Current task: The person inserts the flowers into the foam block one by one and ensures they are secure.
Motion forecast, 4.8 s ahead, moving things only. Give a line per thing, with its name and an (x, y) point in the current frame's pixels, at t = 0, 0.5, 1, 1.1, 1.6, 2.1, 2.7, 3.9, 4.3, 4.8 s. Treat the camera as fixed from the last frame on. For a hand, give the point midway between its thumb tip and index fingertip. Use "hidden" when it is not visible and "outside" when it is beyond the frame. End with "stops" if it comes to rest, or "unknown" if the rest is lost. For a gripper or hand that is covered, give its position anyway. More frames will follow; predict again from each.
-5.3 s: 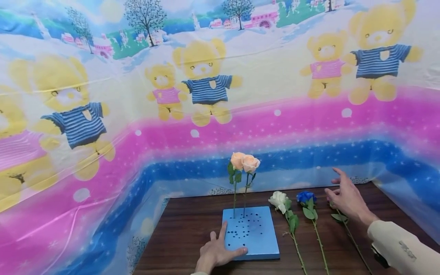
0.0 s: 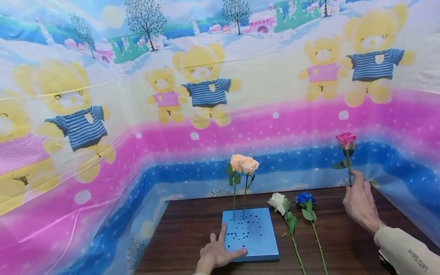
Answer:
pink rose: (349, 171) (348, 170) (342, 169) (341, 169) (328, 171) (312, 172) (295, 175) (273, 180) (270, 181) (266, 182)
right hand: (340, 175) (338, 175) (332, 174) (330, 174) (317, 175) (303, 176) (286, 178) (265, 181) (262, 182) (258, 183)

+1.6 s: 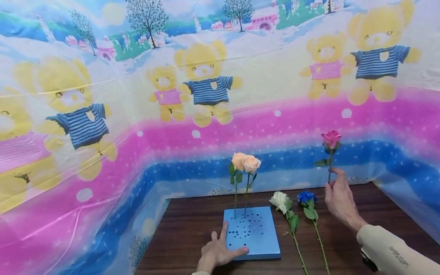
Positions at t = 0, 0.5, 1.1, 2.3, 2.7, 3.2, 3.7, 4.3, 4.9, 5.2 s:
pink rose: (330, 170) (315, 171) (297, 174) (275, 179) (272, 180) (268, 181) (267, 182) (266, 184) (267, 183) (270, 184)
right hand: (319, 174) (305, 175) (288, 177) (267, 180) (264, 181) (260, 182) (259, 184) (258, 187) stops

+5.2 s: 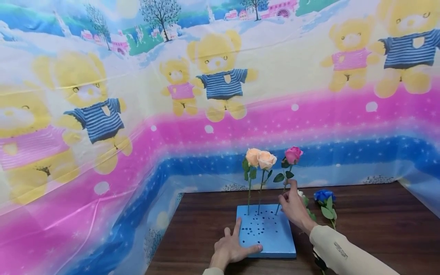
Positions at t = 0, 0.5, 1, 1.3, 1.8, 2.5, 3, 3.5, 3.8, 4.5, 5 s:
right hand: (275, 185) (276, 186) (275, 187) (277, 188) (281, 186) (295, 180) (307, 178) (320, 178) (327, 178) (332, 179) (330, 191)

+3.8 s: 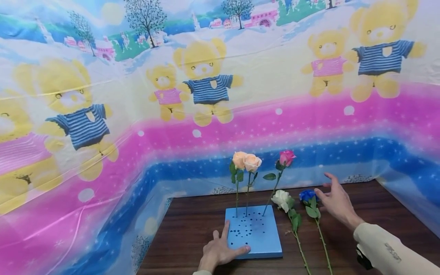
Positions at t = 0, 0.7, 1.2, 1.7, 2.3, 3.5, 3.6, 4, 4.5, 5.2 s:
blue rose: (318, 226) (318, 226) (318, 226) (318, 226) (318, 226) (319, 228) (320, 228) hidden hidden (329, 204)
right hand: (311, 178) (315, 179) (314, 191) (311, 206) (310, 227) (316, 230) (316, 230) unknown

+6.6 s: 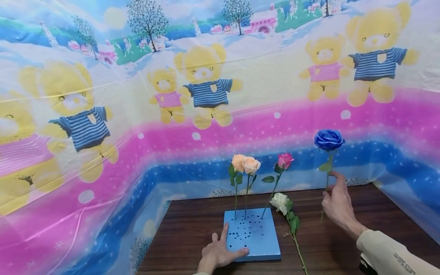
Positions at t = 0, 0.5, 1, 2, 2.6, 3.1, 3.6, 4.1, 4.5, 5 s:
blue rose: (327, 178) (320, 177) (309, 177) (284, 180) (270, 180) (261, 181) (251, 182) (242, 184) (240, 185) (235, 190)
right hand: (318, 178) (311, 178) (300, 179) (277, 181) (263, 182) (254, 183) (245, 183) (237, 185) (234, 185) (230, 189)

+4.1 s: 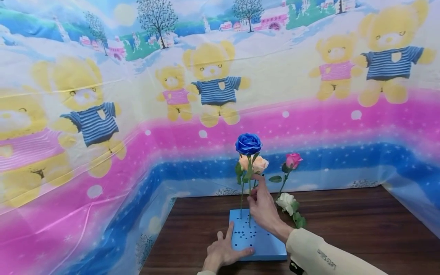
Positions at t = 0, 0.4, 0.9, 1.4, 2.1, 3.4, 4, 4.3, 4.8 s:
blue rose: (250, 183) (247, 184) (242, 189) (241, 196) (240, 198) (242, 202) (246, 203) stops
right hand: (244, 184) (241, 184) (237, 187) (236, 194) (235, 197) (234, 201) (234, 203) (236, 205) (241, 203)

